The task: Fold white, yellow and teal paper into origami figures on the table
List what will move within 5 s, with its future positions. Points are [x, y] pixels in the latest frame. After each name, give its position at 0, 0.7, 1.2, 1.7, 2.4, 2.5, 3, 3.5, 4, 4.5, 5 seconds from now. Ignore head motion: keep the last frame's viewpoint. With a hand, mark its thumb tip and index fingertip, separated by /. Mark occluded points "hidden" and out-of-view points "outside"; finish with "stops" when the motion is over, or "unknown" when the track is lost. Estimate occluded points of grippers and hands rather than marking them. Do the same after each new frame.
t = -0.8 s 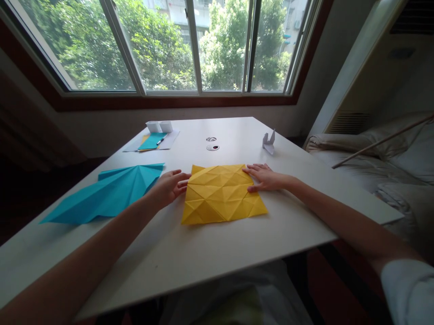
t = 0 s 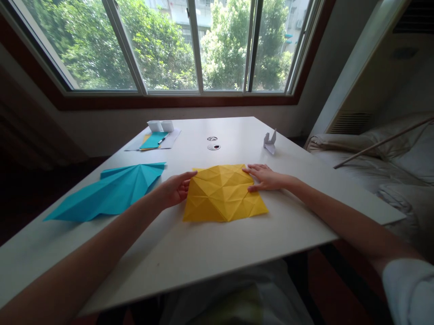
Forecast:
creased yellow paper sheet: [222, 186] [218, 181] [221, 178] [223, 182] [226, 193] [227, 194] [225, 194] [226, 194] [226, 195] [221, 196] [222, 196]
left hand: [198, 175]/[200, 175] [194, 174]/[193, 162] [193, 174]/[191, 171] [194, 181]/[193, 178] [206, 193]/[214, 195] [211, 197]/[217, 198] [222, 201]/[225, 189] [222, 205]/[225, 187] [215, 208]/[217, 187] [195, 217]/[195, 185] [192, 219]/[189, 185]
right hand: [247, 190]/[242, 170] [244, 177]/[240, 173] [249, 174]/[246, 170] [250, 175]/[247, 173] [247, 181]/[242, 182] [243, 184]/[240, 184] [231, 192]/[223, 185] [229, 201]/[224, 181] [243, 205]/[237, 176] [247, 206]/[239, 176] [258, 207]/[246, 175]

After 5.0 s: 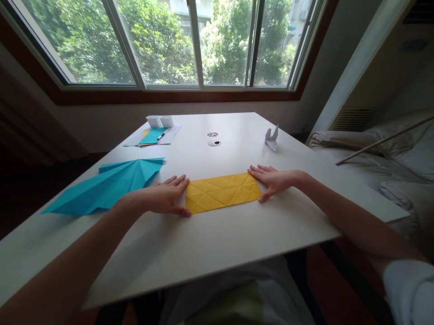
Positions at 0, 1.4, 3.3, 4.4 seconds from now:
creased yellow paper sheet: [222, 191] [224, 182] [223, 181] [220, 183]
left hand: [190, 214]/[188, 180] [193, 192]/[192, 165] unknown
right hand: [259, 203]/[247, 170] [253, 160]/[250, 158] [248, 180]/[247, 166] [249, 181]/[247, 164]

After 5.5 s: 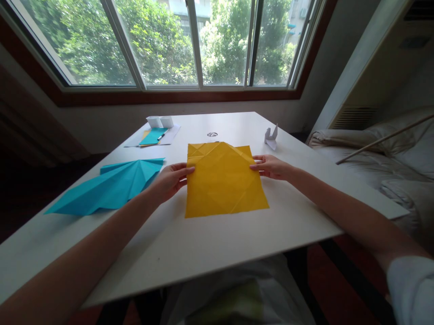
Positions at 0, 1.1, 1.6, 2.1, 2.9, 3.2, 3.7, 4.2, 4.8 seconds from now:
creased yellow paper sheet: [223, 178] [226, 190] [223, 190] [225, 189] [222, 190] [220, 191] [222, 192] [223, 192] [216, 186]
left hand: [196, 169]/[196, 164] [197, 188]/[206, 189] [190, 188]/[203, 191] [221, 197]/[221, 188] [225, 203]/[218, 185] [225, 207]/[220, 179] [211, 210]/[204, 179] [199, 211]/[191, 181] unknown
right hand: [250, 167]/[245, 161] [254, 176]/[245, 175] [259, 179]/[245, 189] [237, 192]/[233, 188] [229, 196]/[226, 187] [227, 199]/[221, 180] [236, 198]/[236, 173] [252, 199]/[249, 172] [250, 194]/[236, 181]

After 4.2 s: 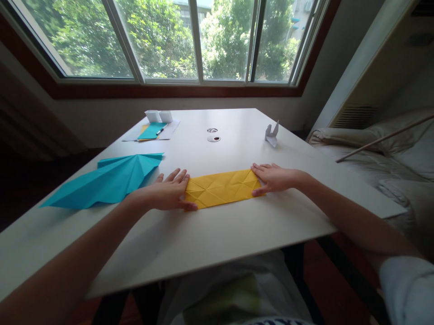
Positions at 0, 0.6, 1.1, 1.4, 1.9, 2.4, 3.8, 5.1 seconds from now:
creased yellow paper sheet: [222, 188] [215, 182] [215, 182] [216, 182] [222, 185] [229, 179] [223, 180] [223, 173]
right hand: [252, 196]/[249, 168] [250, 190]/[236, 177] [247, 192]/[236, 186] [246, 189]/[237, 187] [248, 166]/[243, 168] [255, 157]/[254, 155] [249, 179]/[250, 165] [255, 156]/[253, 155]

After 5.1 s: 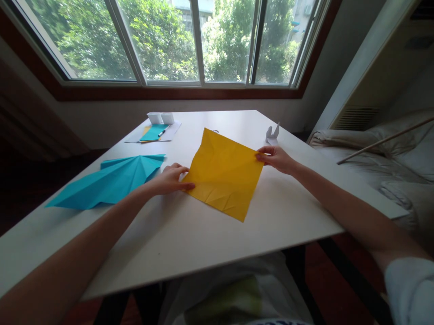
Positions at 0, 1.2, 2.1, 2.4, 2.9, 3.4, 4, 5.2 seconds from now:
creased yellow paper sheet: [225, 173] [233, 181] [228, 173] [228, 173] [228, 174] [231, 184] [228, 183] [228, 182]
left hand: [197, 185]/[190, 173] [197, 181]/[196, 181] [192, 180]/[190, 179] [189, 180]/[192, 179] [187, 181]/[193, 179] [188, 183]/[195, 183] [184, 180]/[191, 180] [183, 181]/[190, 181]
right hand: [256, 157]/[254, 156] [249, 168]/[247, 146] [260, 166]/[262, 167] [261, 165]/[262, 167] [263, 165]/[259, 162] [248, 172]/[239, 158] [240, 203]/[235, 206] [244, 202]/[242, 207]

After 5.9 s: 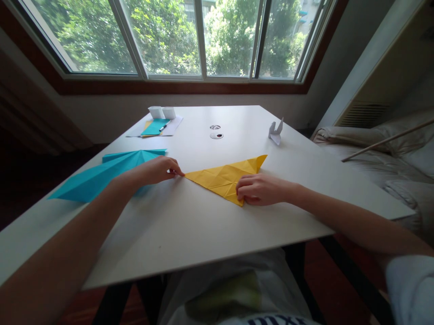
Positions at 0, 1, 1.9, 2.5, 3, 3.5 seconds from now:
left hand: [177, 176]/[183, 178] [185, 174]/[183, 177] [227, 186]/[218, 173] [228, 186]/[218, 172] unknown
right hand: [245, 199]/[243, 203] [244, 204]/[242, 205] [242, 198]/[235, 189] [239, 180]/[235, 169] [256, 173]/[258, 170] [236, 176]/[231, 166]

